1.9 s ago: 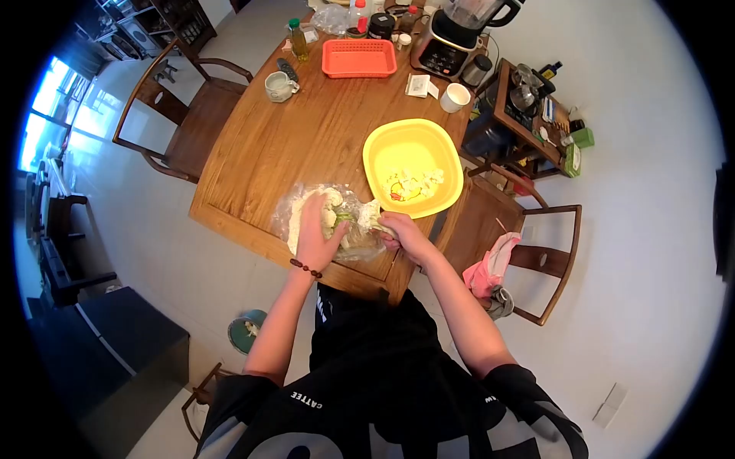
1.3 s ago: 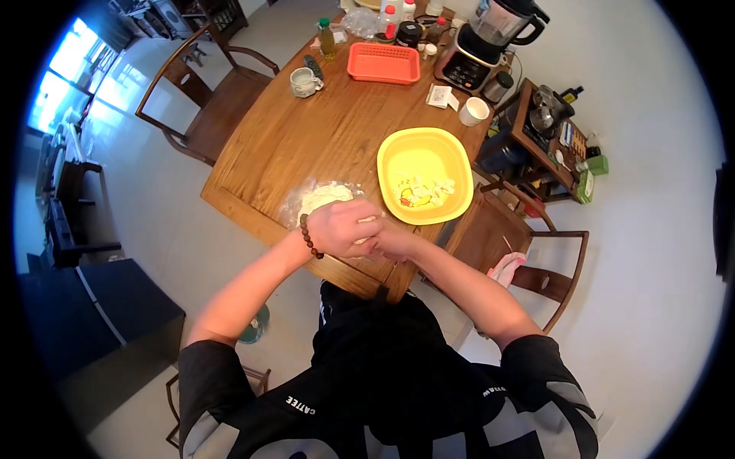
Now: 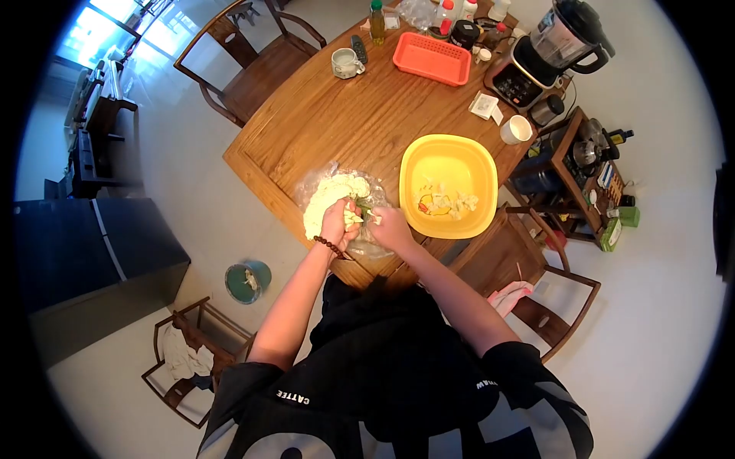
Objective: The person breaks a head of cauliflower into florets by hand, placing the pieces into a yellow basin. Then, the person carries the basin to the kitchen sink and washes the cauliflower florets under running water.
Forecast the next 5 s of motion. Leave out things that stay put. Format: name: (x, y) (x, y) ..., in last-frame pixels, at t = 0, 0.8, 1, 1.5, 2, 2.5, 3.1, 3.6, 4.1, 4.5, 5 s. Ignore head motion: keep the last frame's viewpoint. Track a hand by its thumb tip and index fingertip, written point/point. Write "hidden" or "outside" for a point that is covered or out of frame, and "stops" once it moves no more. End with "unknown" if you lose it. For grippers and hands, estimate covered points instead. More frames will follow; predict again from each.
small cauliflower branch: (354, 217) (395, 207) (415, 202) (436, 195) (440, 197) (439, 193) (448, 192) (445, 183) (450, 188) (449, 183) (439, 184)
left hand: (347, 200)/(352, 208) (391, 186)/(402, 198) (406, 179)/(418, 191) (439, 180)/(434, 183) (437, 181)/(441, 186) (442, 184)/(444, 180) (454, 199)/(452, 179) (455, 183)/(451, 184) (457, 186)/(457, 178) (455, 182)/(453, 177) (446, 180)/(444, 178)
right hand: (367, 222)/(372, 218) (410, 213)/(406, 207) (429, 205)/(427, 200) (446, 195)/(448, 189) (455, 190)/(451, 187) (462, 195)/(460, 186) (460, 190)/(459, 185) (467, 182)/(466, 176) (460, 185)/(456, 184) (458, 189)/(454, 190) (464, 184)/(461, 183)

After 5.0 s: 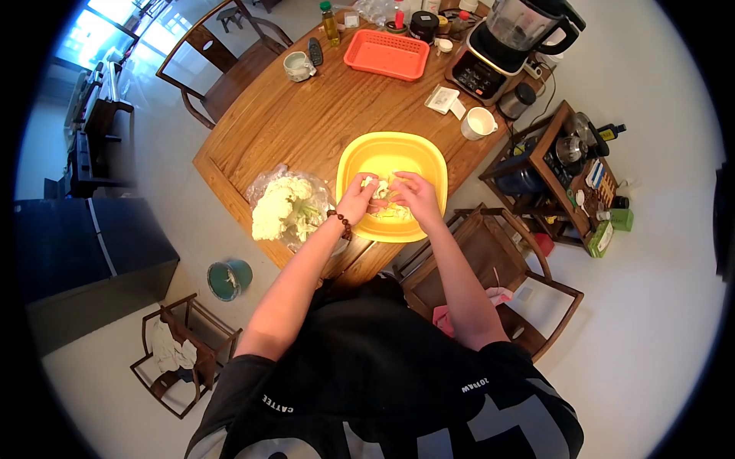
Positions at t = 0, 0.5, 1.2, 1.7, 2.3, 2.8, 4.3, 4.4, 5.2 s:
left hand: (376, 180)/(378, 178) (368, 178)/(372, 182) (379, 193)/(380, 193) (369, 191)/(373, 188) (374, 196)/(373, 193) (376, 172)/(375, 185) (383, 190)/(389, 195) (379, 188)/(386, 192) (294, 245)/(296, 242)
right hand: (394, 183)/(394, 183) (390, 190)/(391, 179) (393, 197)/(388, 191) (399, 190)/(398, 185) (394, 185)/(398, 176) (381, 181)/(386, 190) (392, 195)/(396, 189) (393, 193)/(394, 188) (316, 232)/(313, 224)

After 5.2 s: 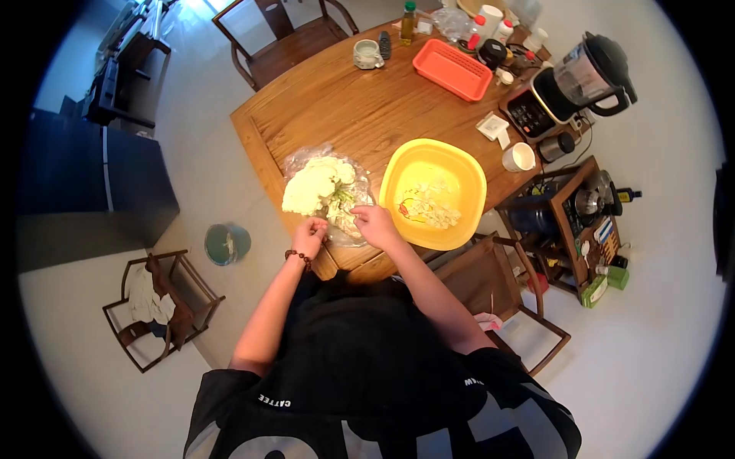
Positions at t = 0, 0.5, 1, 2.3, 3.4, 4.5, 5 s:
cauliflower head: (316, 185) (320, 183) (322, 178) (317, 180) (332, 185) (324, 198) (320, 183)
large cauliflower branch: hidden hidden hidden (320, 166) (339, 173) (355, 149) (354, 186)
left hand: (325, 226)/(327, 224) (311, 212)/(296, 175) (299, 206)/(295, 166) (295, 188)/(292, 168) (307, 197)/(308, 163) (312, 182)/(313, 173) (320, 195)/(331, 187)
right hand: (354, 219)/(353, 211) (324, 203)/(332, 189) (314, 186)/(320, 176) (308, 165)/(313, 159) (325, 177)/(334, 166) (341, 152)/(341, 149) (339, 187)/(345, 188)

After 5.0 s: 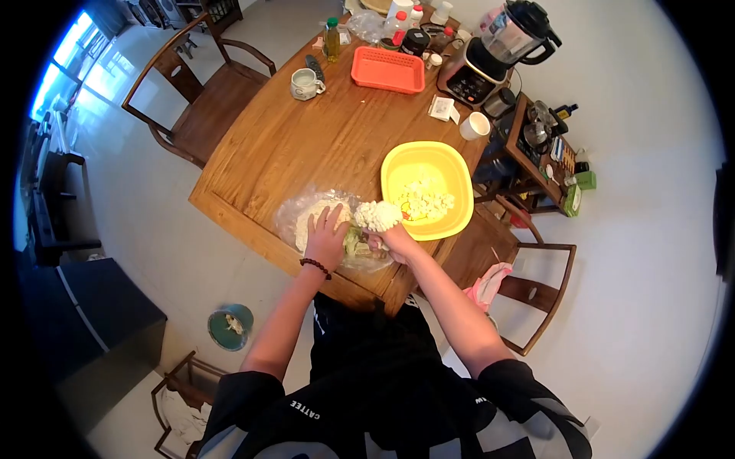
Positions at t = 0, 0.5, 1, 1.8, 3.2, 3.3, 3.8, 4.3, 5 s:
large cauliflower branch: (377, 217) (389, 214) (451, 196) (436, 178) (430, 192) (431, 192) (429, 189) (440, 192) (427, 186)
left hand: (338, 239)/(345, 227) (348, 246)/(348, 235) (464, 209)/(466, 181) (454, 176)/(447, 173) (432, 165)/(435, 175) (432, 167)/(435, 176) (443, 182)/(437, 178) (453, 196)/(445, 181) (440, 196)/(430, 176)
right hand: (363, 223)/(369, 222) (378, 229)/(383, 221) (432, 211)/(436, 209) (426, 194)/(428, 200) (438, 204)/(442, 197) (439, 205)/(444, 200) (440, 202)/(446, 206) (461, 181)/(448, 213) (443, 208)/(443, 209)

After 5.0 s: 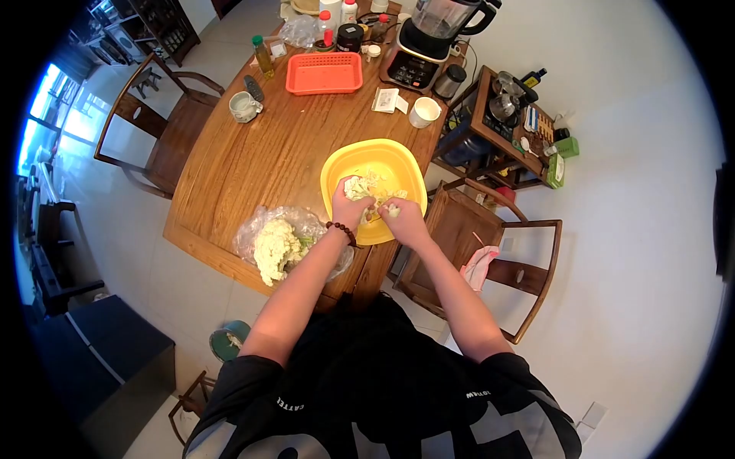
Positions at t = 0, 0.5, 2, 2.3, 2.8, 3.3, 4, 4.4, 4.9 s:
large cauliflower branch: (359, 190) (354, 190) (293, 238) (320, 229) (371, 196) (380, 188) (375, 187) (380, 182) (368, 188)
left hand: (374, 199)/(362, 179) (369, 197)/(358, 179) (290, 220)/(294, 218) (306, 209)/(323, 209) (353, 173)/(375, 183) (374, 174)/(374, 181) (367, 188)/(357, 179) (386, 180)/(378, 174) (367, 191)/(365, 177)
right hand: (378, 211)/(381, 212) (388, 210)/(393, 207) (322, 257)/(319, 241) (342, 230)/(346, 207) (384, 191)/(378, 178) (390, 182)/(387, 169) (389, 180)/(384, 175) (384, 180)/(379, 173) (385, 181)/(379, 171)

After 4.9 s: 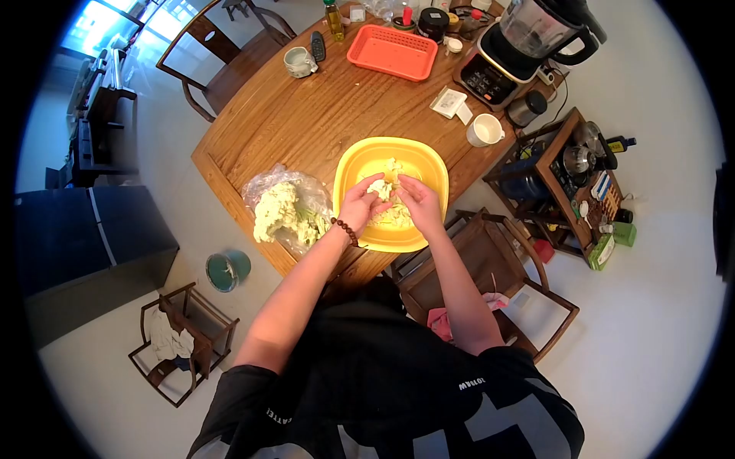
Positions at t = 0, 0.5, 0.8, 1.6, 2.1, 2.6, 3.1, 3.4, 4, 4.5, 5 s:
cauliflower head: (277, 210) (277, 210) (277, 210) (277, 210) (281, 206) (281, 199) (260, 200) (269, 198) (281, 204) (281, 194) (288, 204)
large cauliflower branch: (380, 190) (393, 189) (396, 186) hidden hidden hidden hidden hidden hidden hidden hidden
small cauliflower branch: hidden hidden hidden hidden hidden hidden hidden hidden (268, 199) (287, 198) (293, 204)
left hand: (376, 193)/(382, 178) (388, 189)/(388, 181) (396, 188)/(394, 183) (366, 199)/(371, 192) (277, 229)/(257, 202) (266, 216)/(260, 192) (232, 209)/(231, 191) (242, 217)/(238, 196) (251, 219)/(246, 195) (252, 214)/(244, 191) (269, 224)/(259, 198)
right hand: (399, 191)/(399, 177) (399, 188)/(398, 179) (403, 187)/(405, 177) (406, 199)/(408, 187) (353, 215)/(354, 204) (305, 252)/(311, 242) (253, 220)/(263, 209) (237, 221)/(254, 211) (266, 211)/(266, 216) (293, 206)/(288, 210) (300, 209)/(299, 216)

